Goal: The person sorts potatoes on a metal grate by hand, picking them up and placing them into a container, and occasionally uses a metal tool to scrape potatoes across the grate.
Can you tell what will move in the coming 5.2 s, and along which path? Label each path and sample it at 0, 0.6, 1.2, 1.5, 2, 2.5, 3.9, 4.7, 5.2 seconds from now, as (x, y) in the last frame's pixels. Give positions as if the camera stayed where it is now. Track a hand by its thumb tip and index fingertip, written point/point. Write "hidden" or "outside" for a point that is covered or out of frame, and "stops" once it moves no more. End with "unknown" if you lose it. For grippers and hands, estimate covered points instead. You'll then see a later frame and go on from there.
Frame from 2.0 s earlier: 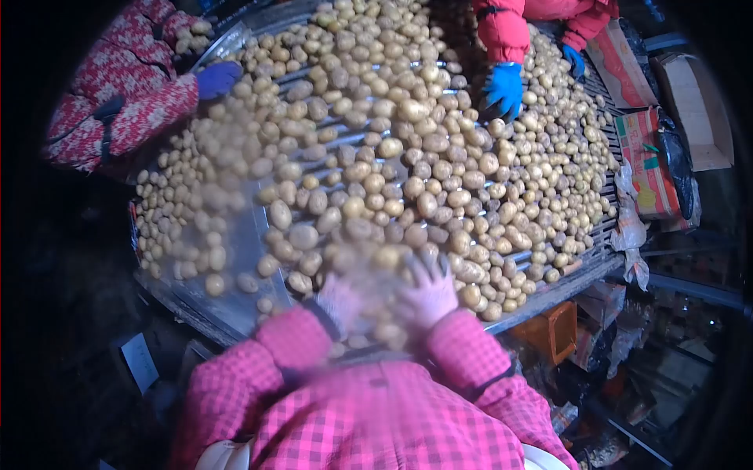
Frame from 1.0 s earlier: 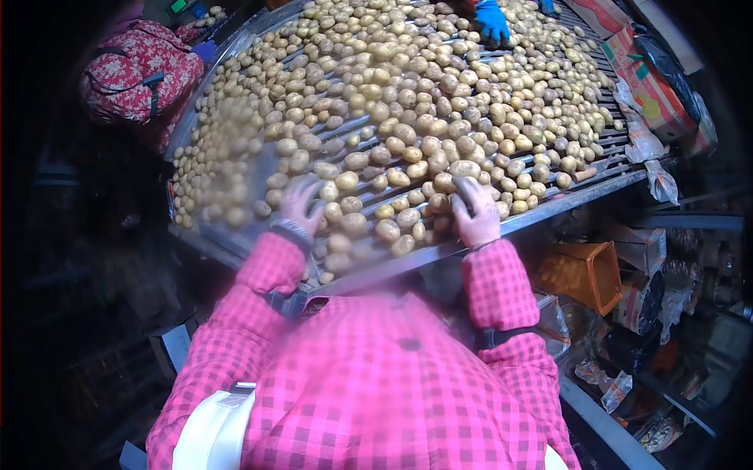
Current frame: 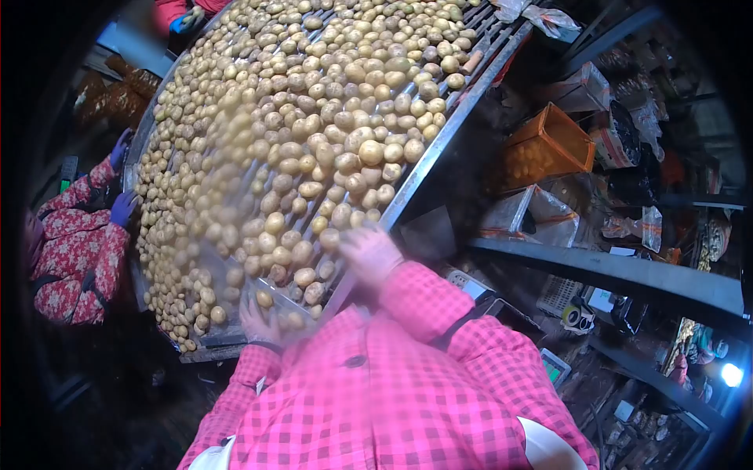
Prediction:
handful of yellow potatoes: hidden hidden hidden (315, 247) (363, 282) (365, 279) (420, 268) (523, 346) hidden
left hand: (273, 312)/(252, 293) (269, 309)/(250, 294) (269, 312)/(251, 298) (269, 311)/(252, 294) (316, 262)/(304, 240) (277, 253)/(275, 206) (366, 246)/(360, 220) (317, 311)/(322, 311) (301, 358)/(311, 351)
right hand: (349, 260)/(344, 247) (350, 287)/(344, 267) (313, 266)/(316, 246) (312, 257)/(307, 234) (346, 274)/(340, 254) (357, 276)/(341, 251) (434, 245)/(403, 240) (529, 336)/(525, 332) (421, 306)/(408, 295)

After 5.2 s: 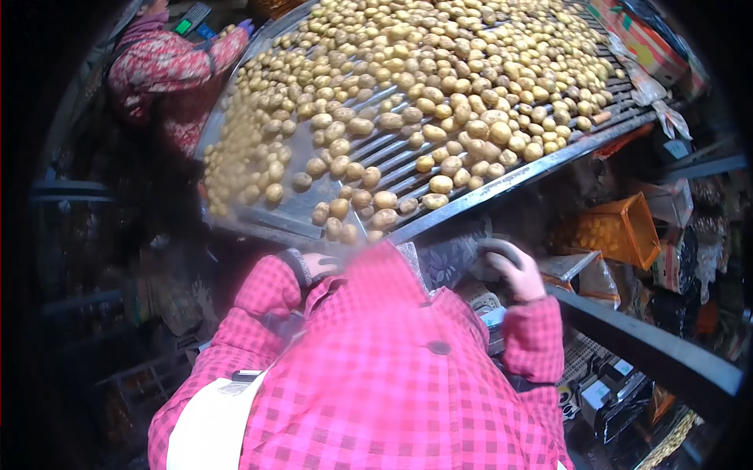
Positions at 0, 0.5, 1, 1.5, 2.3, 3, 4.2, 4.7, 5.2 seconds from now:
handful of yellow potatoes: hidden hidden (419, 179) (417, 199) (430, 190) hidden (509, 364) hidden hidden
left hand: (330, 273)/(343, 273) (348, 186)/(346, 173) (388, 200)/(394, 176) (368, 168)/(370, 143) (369, 138)/(354, 116) (350, 115)/(361, 122) (410, 174)/(421, 172) (347, 178)/(352, 160) (342, 175)/(341, 157)
right hand: (489, 271)/(481, 257) (394, 257)/(388, 258) (428, 168)/(415, 167) (421, 187)/(412, 174) (454, 181)/(421, 178) (423, 202)/(434, 186) (511, 355)/(510, 354) (399, 187)/(393, 185) (409, 175)/(401, 172)

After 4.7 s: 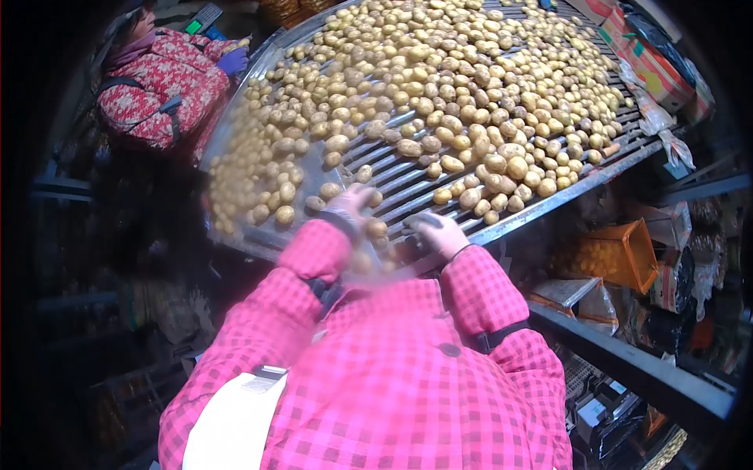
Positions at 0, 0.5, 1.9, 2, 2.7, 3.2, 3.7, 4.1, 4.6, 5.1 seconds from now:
handful of yellow potatoes: hidden hidden (428, 228) (427, 225) (423, 232) (432, 234) (444, 223) (528, 273) hidden hidden
left hand: (364, 207)/(369, 188) (357, 203)/(357, 183) (363, 205)/(358, 185) (401, 225)/(399, 196) (382, 206)/(383, 184) (315, 137)/(305, 124) (374, 133)/(390, 128) (507, 290)/(545, 268) (490, 278)/(507, 266) (350, 123)/(342, 109)
right hand: (419, 222)/(412, 218) (429, 210)/(419, 204) (436, 204)/(413, 206) (449, 196)/(412, 201) (450, 199)/(409, 199) (461, 207)/(422, 200) (474, 202)/(443, 189) (547, 271)/(530, 241) (529, 381)/(526, 379) (532, 324)/(532, 321)

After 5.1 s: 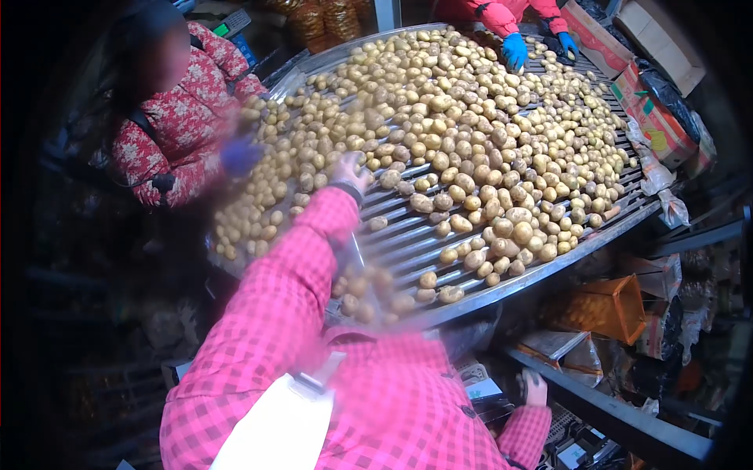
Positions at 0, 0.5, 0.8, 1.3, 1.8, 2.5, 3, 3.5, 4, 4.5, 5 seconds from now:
handful of yellow potatoes: hidden hidden hidden hidden (436, 277) (449, 278) (467, 276) (468, 283) (459, 289) (456, 276) (446, 285)
left hand: (367, 170)/(361, 154) (395, 205)/(395, 179) (397, 203)/(401, 183) (419, 227)/(423, 206) (411, 200)/(414, 183) (368, 179)/(376, 164) (412, 220)/(419, 212) (420, 249)/(426, 230) (469, 212)/(480, 204) (451, 253)/(453, 239) (467, 197)/(477, 181)
right hand: (520, 377)/(521, 374) (427, 267)/(428, 255) (429, 270)/(427, 260) (437, 257)/(433, 248) (452, 263)/(437, 254) (451, 265)/(442, 249) (499, 261)/(472, 249) (500, 260)/(474, 260) (495, 266)/(463, 263) (494, 259)/(469, 241) (475, 257)/(450, 248)

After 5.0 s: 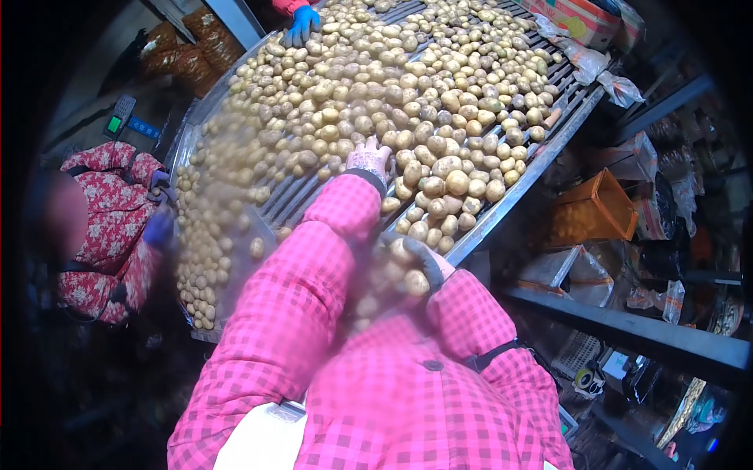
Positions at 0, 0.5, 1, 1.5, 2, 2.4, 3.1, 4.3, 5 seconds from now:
handful of yellow potatoes: (406, 266) (418, 256) (448, 250) (504, 315) (507, 404) hidden hidden hidden hidden
handful of yellow potatoes: hidden hidden hidden hidden hidden hidden (474, 298) (545, 361) hidden
oval pale potato: hidden (385, 188) (404, 179) (534, 326) hidden hidden hidden hidden hidden
left hand: (384, 172)/(387, 151) (401, 194)/(394, 180) (401, 187)/(409, 168) (508, 343)/(538, 322) (461, 305)/(475, 290) (433, 224)/(443, 199) (450, 200)/(466, 178) (404, 208)/(412, 189) (439, 221)/(442, 194)
right hand: (407, 238)/(383, 236) (444, 234)/(411, 222) (481, 234)/(452, 217) (544, 308)/(522, 289) (517, 409)/(515, 408) (514, 305)/(509, 301) (476, 278)/(466, 266) (552, 348)/(545, 356) (493, 245)/(479, 234)

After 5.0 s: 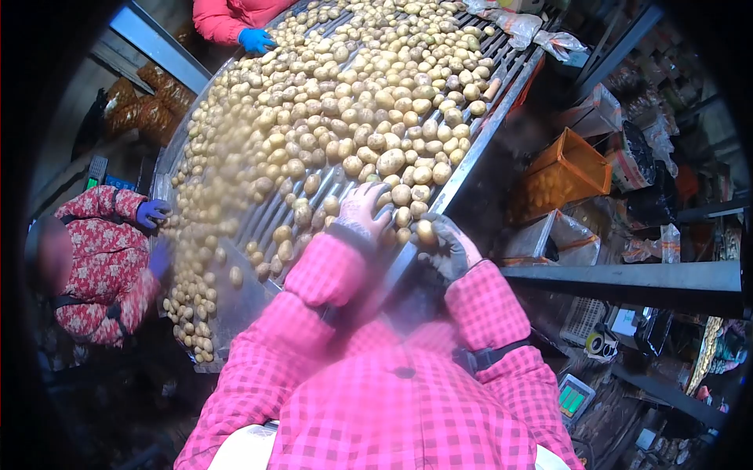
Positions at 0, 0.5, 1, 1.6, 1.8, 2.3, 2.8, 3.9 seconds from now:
handful of yellow potatoes: (426, 233) (438, 256) (471, 267) (451, 251) (463, 255) (492, 302) (523, 382) hidden
left hand: (388, 214)/(386, 187) (410, 211)/(408, 191) (434, 187)/(445, 170) (398, 176)/(389, 150) (398, 171)/(386, 155) (492, 299)/(499, 273) (440, 253)/(447, 234) (369, 185)/(372, 160)
right hand: (443, 224)/(428, 217) (438, 230)/(427, 218) (473, 255)/(460, 243) (477, 232)/(448, 226) (491, 236)/(464, 232) (509, 284)/(486, 274) (532, 362)/(521, 367) (421, 242)/(406, 235)

